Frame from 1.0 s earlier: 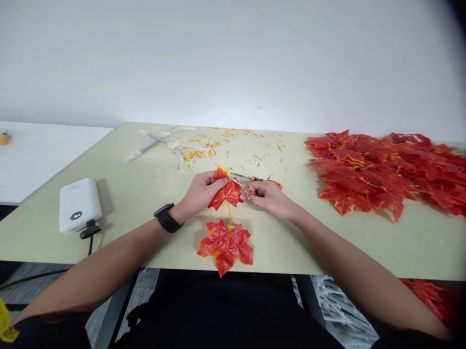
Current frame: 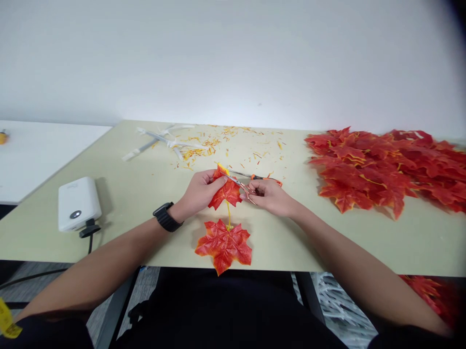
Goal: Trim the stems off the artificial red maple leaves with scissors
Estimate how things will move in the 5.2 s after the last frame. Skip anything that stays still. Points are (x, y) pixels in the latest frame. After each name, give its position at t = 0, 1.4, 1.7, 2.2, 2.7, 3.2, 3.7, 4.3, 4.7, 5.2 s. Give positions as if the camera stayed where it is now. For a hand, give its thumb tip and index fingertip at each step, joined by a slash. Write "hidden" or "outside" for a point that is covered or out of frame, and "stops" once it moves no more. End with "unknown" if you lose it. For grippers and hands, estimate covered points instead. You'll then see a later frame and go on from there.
right hand: (242, 197)/(259, 197) (241, 196)/(256, 198) (240, 197)/(254, 199) (239, 196)/(253, 199) (236, 196)/(253, 201) (235, 196)/(250, 200) (235, 196)/(250, 201) (238, 196)/(249, 203) (240, 188)/(254, 195) (242, 195)/(253, 200)

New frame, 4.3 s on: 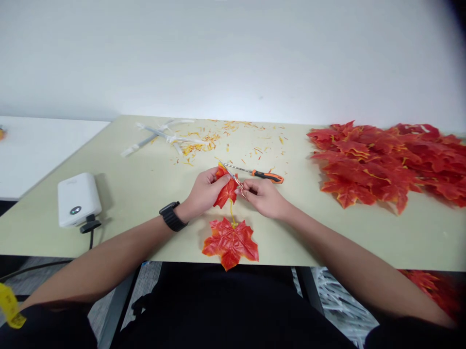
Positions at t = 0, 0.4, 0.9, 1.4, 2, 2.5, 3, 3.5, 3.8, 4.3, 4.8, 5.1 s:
small rose-gold scissors: (239, 183) (246, 175) (241, 180) stops
right hand: (239, 192)/(249, 198) (241, 183)/(255, 191) (242, 190)/(254, 196) stops

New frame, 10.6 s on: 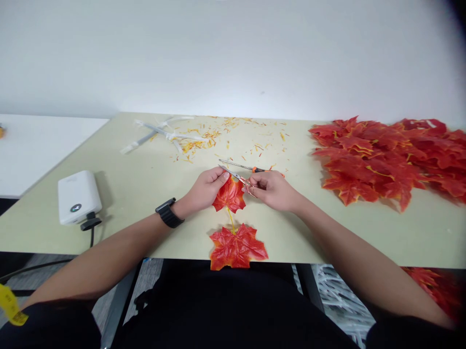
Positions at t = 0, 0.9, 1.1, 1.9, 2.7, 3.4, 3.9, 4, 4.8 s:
red maple sprig with two leaves and a yellow stem: (229, 198) (231, 190) (230, 190) (231, 188) (239, 179) (230, 176) (229, 178) (229, 178) (229, 187)
small rose-gold scissors: (242, 180) (255, 159) (255, 161) (252, 163) (259, 157) (254, 161) (244, 169) (244, 170) (245, 175)
left hand: (233, 172)/(225, 185) (227, 165)/(222, 177) (227, 165)/(221, 177) (227, 164)/(224, 176) (217, 155)/(223, 162) (226, 162)/(222, 171) (227, 162)/(227, 166) (227, 162)/(226, 168) (228, 166)/(226, 173)
right hand: (246, 188)/(261, 191) (250, 170)/(263, 180) (249, 170)/(263, 181) (250, 171)/(261, 181) (255, 168)/(267, 174) (252, 170)/(264, 177) (248, 182)/(263, 183) stops

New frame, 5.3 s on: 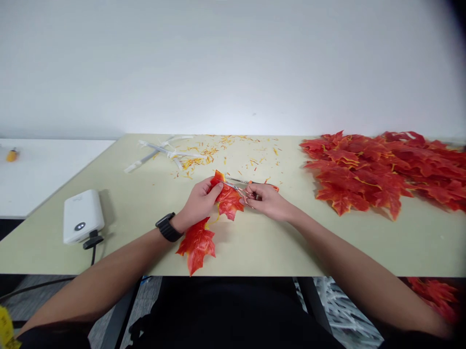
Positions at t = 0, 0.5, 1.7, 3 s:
small rose-gold scissors: (241, 190) (240, 189) (242, 189) (253, 174)
left hand: (225, 182)/(223, 190) (224, 183)/(224, 189) (226, 183)/(223, 192) (233, 190)/(229, 196)
right hand: (245, 200)/(257, 200) (244, 199)/(258, 199) (246, 199)/(259, 197) (247, 187)/(258, 189)

